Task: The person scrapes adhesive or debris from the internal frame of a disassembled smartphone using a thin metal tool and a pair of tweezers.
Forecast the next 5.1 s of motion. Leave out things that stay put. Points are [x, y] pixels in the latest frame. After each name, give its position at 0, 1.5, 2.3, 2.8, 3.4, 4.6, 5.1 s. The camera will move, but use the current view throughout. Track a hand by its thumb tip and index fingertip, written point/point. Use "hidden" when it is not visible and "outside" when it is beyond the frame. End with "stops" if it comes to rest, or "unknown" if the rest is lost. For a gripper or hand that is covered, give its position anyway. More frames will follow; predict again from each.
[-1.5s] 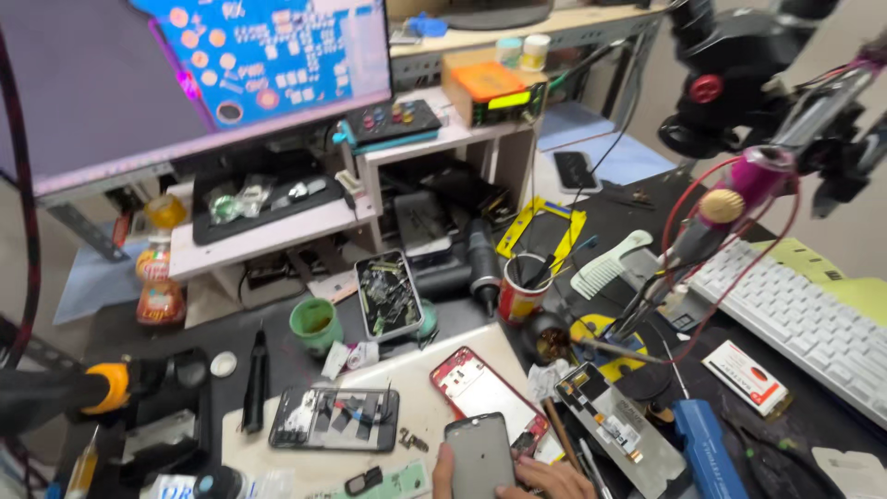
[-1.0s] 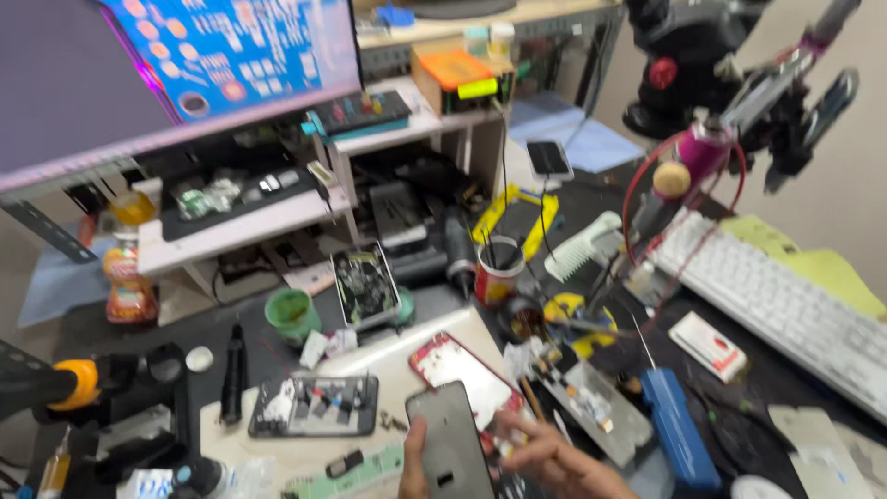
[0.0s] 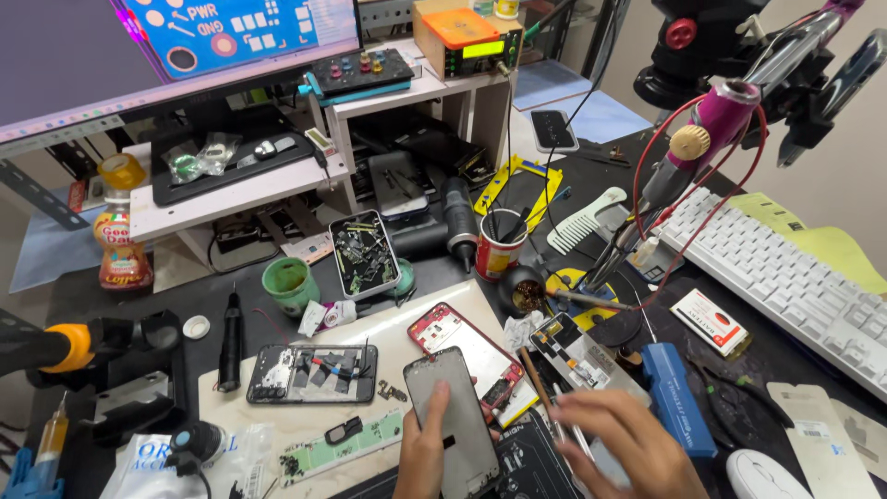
gray phone screen panel: [452, 423] [449, 419] [373, 447] [307, 481] [287, 476] [303, 474] [302, 476]
thin metal scraping tool: [578, 437] [580, 456] outside outside outside outside outside
left hand: [441, 382]/[472, 387] [445, 421]/[471, 381] [350, 428]/[382, 408] [282, 466]/[311, 430] [259, 460]/[298, 431] [278, 457]/[305, 418] [280, 457]/[308, 417]
right hand: [565, 441]/[569, 413] [592, 465]/[564, 439] outside outside outside outside outside/[488, 498]

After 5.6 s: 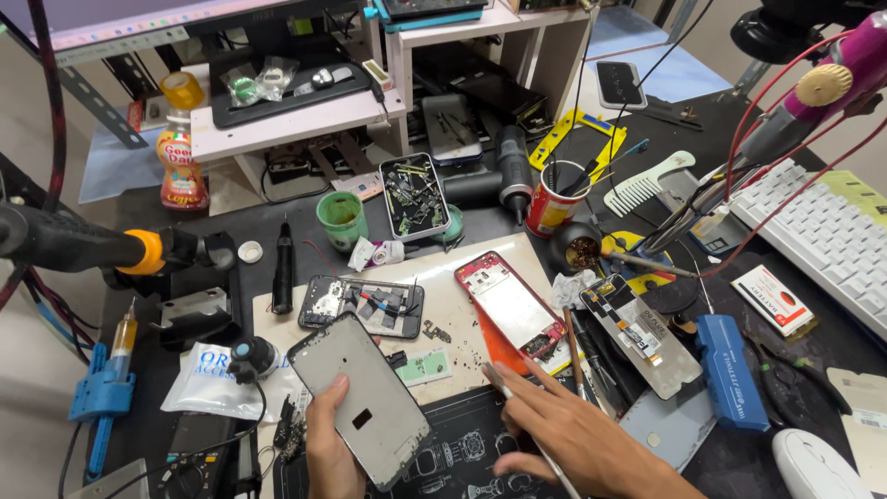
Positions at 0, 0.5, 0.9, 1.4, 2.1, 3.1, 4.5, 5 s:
gray phone screen panel: [359, 401] [363, 406] [353, 408] [343, 407] [315, 392] [319, 388] [351, 396] [350, 399]
thin metal scraping tool: [536, 438] [533, 449] [534, 441] [490, 479] [445, 490] hidden [545, 469] [596, 469]
left hand: [340, 379]/[365, 354] [344, 383]/[368, 353] [331, 384]/[354, 352] [321, 383]/[352, 351] [287, 374]/[322, 342] [288, 369]/[323, 342] [329, 374]/[348, 330] [334, 380]/[354, 335]
right hand: [495, 472]/[523, 431] [522, 477]/[537, 462] [501, 475]/[524, 432] outside/[496, 475] outside/[438, 495] outside/[457, 485] [544, 488]/[550, 485] [554, 481]/[588, 455]

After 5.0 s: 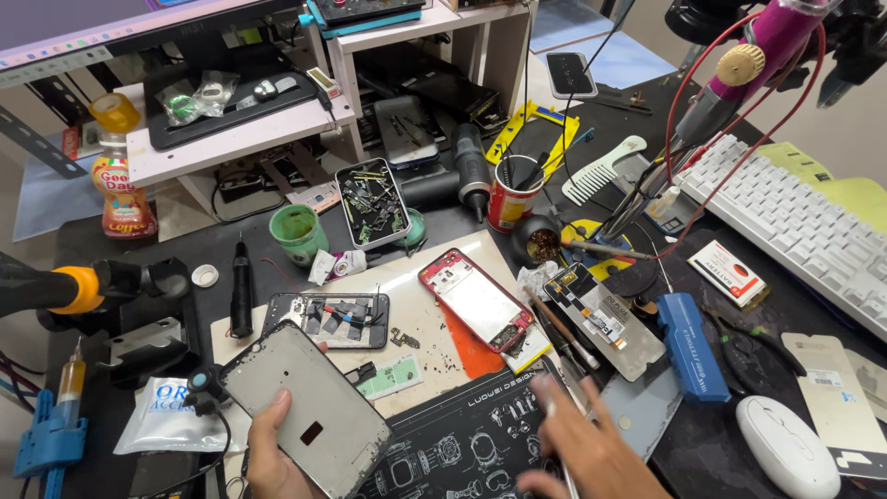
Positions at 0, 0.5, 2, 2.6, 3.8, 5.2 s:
thin metal scraping tool: [560, 446] [546, 444] [537, 430] [530, 431] [511, 440] [493, 438]
left hand: [283, 394]/[306, 345] [283, 392]/[300, 345] [280, 391]/[299, 346] [281, 391]/[308, 346] [273, 395]/[305, 357] [276, 403]/[311, 364]
right hand: [521, 464]/[552, 434] [507, 474]/[544, 449] [495, 468]/[531, 438] [490, 462]/[531, 434] [494, 473]/[520, 453] [469, 477]/[489, 428]

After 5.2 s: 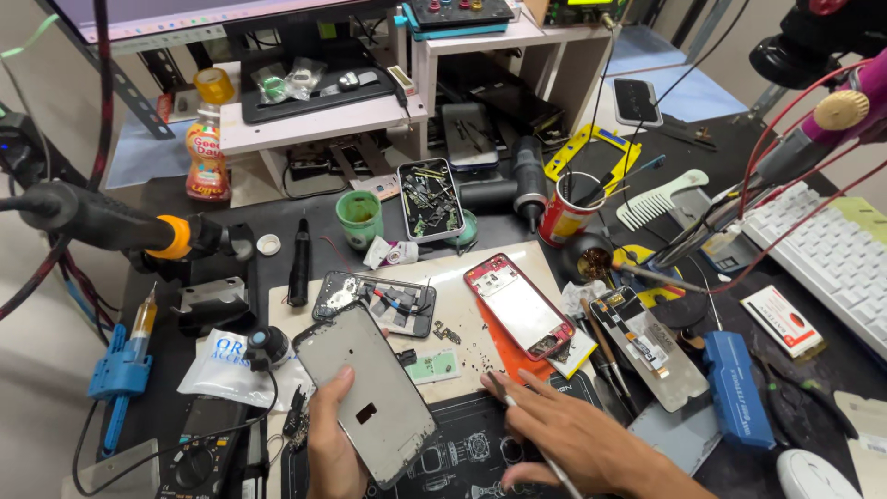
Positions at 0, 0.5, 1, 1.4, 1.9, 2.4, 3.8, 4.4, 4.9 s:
gray phone screen panel: [364, 394] [371, 391] [383, 394] [379, 392] [383, 391] [372, 391] [359, 398] stops
thin metal scraping tool: [538, 444] [553, 439] [536, 435] [533, 445] [554, 452] [571, 455] [559, 433] [540, 426] [512, 463]
left hand: [344, 368]/[375, 338] [350, 368]/[381, 362] [366, 369]/[398, 350] [361, 367]/[389, 359] [367, 364]/[398, 348] [353, 367]/[384, 362] [341, 373]/[370, 341] [339, 375]/[358, 345] [335, 373]/[361, 341]
right hand: [511, 477]/[534, 434] [530, 467]/[551, 431] [510, 471]/[526, 421] [503, 485]/[522, 431] [521, 487]/[545, 430] outside/[557, 442] [519, 456]/[552, 425] [496, 450]/[531, 412] [509, 480]/[521, 469]

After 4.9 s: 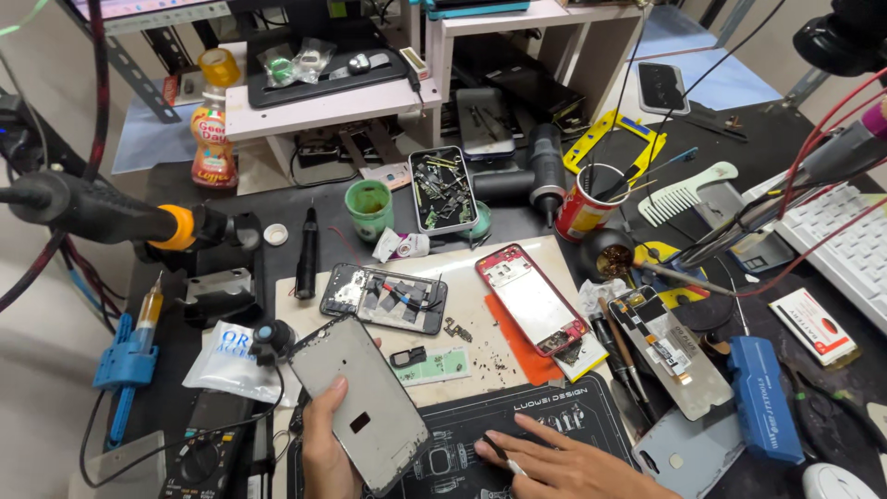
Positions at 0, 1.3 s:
gray phone screen panel: [358, 405] [517, 402]
thin metal scraping tool: [521, 474] [606, 461]
left hand: [339, 380]/[366, 346] [520, 398]/[514, 372]
right hand: [517, 492]/[530, 480] [536, 475]/[571, 397]

